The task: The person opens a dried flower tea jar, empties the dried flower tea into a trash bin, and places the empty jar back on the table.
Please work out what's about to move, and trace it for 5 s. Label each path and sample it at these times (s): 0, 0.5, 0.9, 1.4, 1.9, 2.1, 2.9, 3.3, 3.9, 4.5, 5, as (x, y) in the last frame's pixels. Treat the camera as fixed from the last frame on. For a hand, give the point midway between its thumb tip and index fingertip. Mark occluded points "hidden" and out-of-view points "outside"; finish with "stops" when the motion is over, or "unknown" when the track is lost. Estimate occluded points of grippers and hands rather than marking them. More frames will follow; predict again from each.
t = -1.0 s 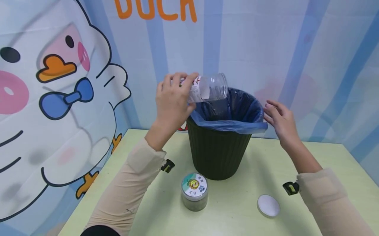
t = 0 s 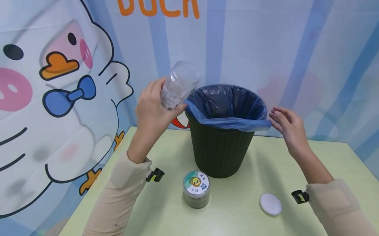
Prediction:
tall clear labeled jar: (179, 86) (173, 97) (171, 111) (177, 131) (195, 158) (209, 169) (235, 190) (238, 191) stops
left hand: (178, 95) (174, 105) (175, 117) (182, 136) (202, 158) (215, 170) (235, 191) (237, 190) unknown
right hand: (267, 110) (266, 117) (268, 124) (271, 131) (272, 139) (272, 140) (268, 147) (268, 150) (267, 154) (265, 159) (268, 177)

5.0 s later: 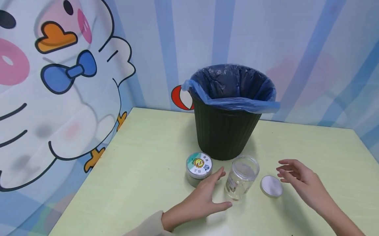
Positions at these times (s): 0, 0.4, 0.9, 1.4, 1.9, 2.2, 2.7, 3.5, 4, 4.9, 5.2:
clear lid with teal cartoon sticker: (199, 163) (199, 163) (199, 163) (199, 163) (199, 163) (199, 163) (199, 163) (199, 164) (200, 168) (200, 169) (207, 162)
left hand: (224, 178) (215, 191) (195, 195) (182, 189) (177, 175) (182, 169) (190, 166) (197, 164) (200, 166) (201, 166) (205, 161)
right hand: (272, 162) (268, 186) (248, 213) (218, 220) (199, 216) (195, 205) (197, 183) (199, 165) (197, 166) (195, 166) (200, 159)

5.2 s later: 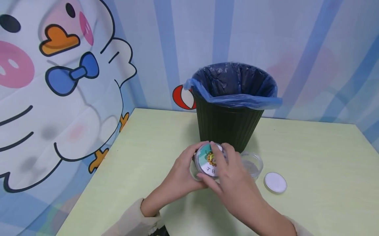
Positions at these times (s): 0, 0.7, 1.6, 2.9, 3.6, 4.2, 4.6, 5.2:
wide jar of dried flower tea: (205, 165) (221, 151) (229, 132) (229, 131) (233, 133) (235, 137) (233, 139) (229, 141)
clear lid with teal cartoon sticker: (211, 159) (232, 147) (245, 125) (246, 125) (248, 123) (250, 128) (248, 130) (245, 133)
left hand: (209, 159) (225, 147) (232, 130) (232, 132) (234, 132) (234, 136) (232, 138) (231, 141)
right hand: (203, 157) (219, 142) (229, 125) (234, 126) (236, 120) (237, 126) (236, 129) (235, 131)

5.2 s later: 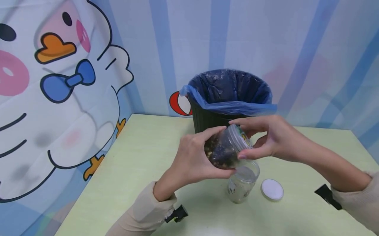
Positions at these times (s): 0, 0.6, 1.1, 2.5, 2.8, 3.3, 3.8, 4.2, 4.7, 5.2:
wide jar of dried flower tea: (225, 147) (223, 148) (225, 145) (222, 142) (226, 139) (227, 140) (229, 139) (229, 137) (229, 138) (233, 135)
clear lid with teal cartoon sticker: (240, 140) (239, 140) (241, 135) (238, 132) (242, 129) (245, 134) (245, 132) (246, 130) (247, 132) (251, 128)
left hand: (227, 147) (227, 148) (228, 144) (227, 143) (228, 139) (229, 140) (229, 139) (231, 137) (231, 137) (234, 134)
right hand: (230, 137) (229, 138) (225, 126) (220, 129) (227, 128) (233, 135) (230, 127) (233, 123) (237, 133) (236, 121)

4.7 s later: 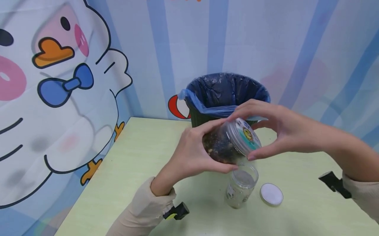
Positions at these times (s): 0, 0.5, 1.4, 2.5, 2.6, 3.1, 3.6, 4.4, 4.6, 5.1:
wide jar of dried flower tea: (227, 142) (231, 139) (231, 139) (230, 135) (230, 135) (229, 133) (229, 130) (229, 129) stops
clear lid with teal cartoon sticker: (245, 136) (249, 132) (250, 132) (248, 128) (249, 128) (249, 126) (249, 123) (252, 121) (255, 119) (262, 121)
left hand: (229, 141) (232, 138) (232, 139) (231, 135) (231, 135) (229, 132) (230, 131) (229, 131) stops
right hand: (234, 138) (234, 125) (237, 130) (234, 120) (234, 121) (238, 129) (234, 109) (240, 120) (242, 118) (249, 119)

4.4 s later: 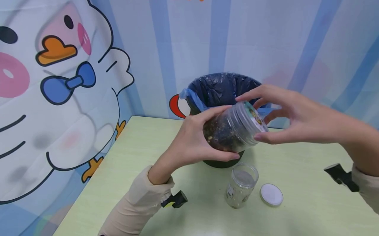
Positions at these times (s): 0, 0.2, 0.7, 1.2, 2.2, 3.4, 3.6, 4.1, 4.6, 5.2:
wide jar of dried flower tea: (230, 129) (230, 129) (228, 127) (224, 127) (213, 127) (207, 126) (207, 126) (206, 127) stops
clear lid with teal cartoon sticker: (253, 121) (256, 119) (263, 122) (272, 129) (291, 155) (279, 206) (275, 211) (269, 225) (267, 228) (268, 228)
left hand: (230, 131) (230, 131) (228, 129) (224, 128) (214, 128) (208, 128) (207, 128) unknown
right hand: (241, 119) (243, 118) (250, 119) (256, 126) (271, 151) (259, 201) (256, 206) (250, 218) (251, 223) (251, 223)

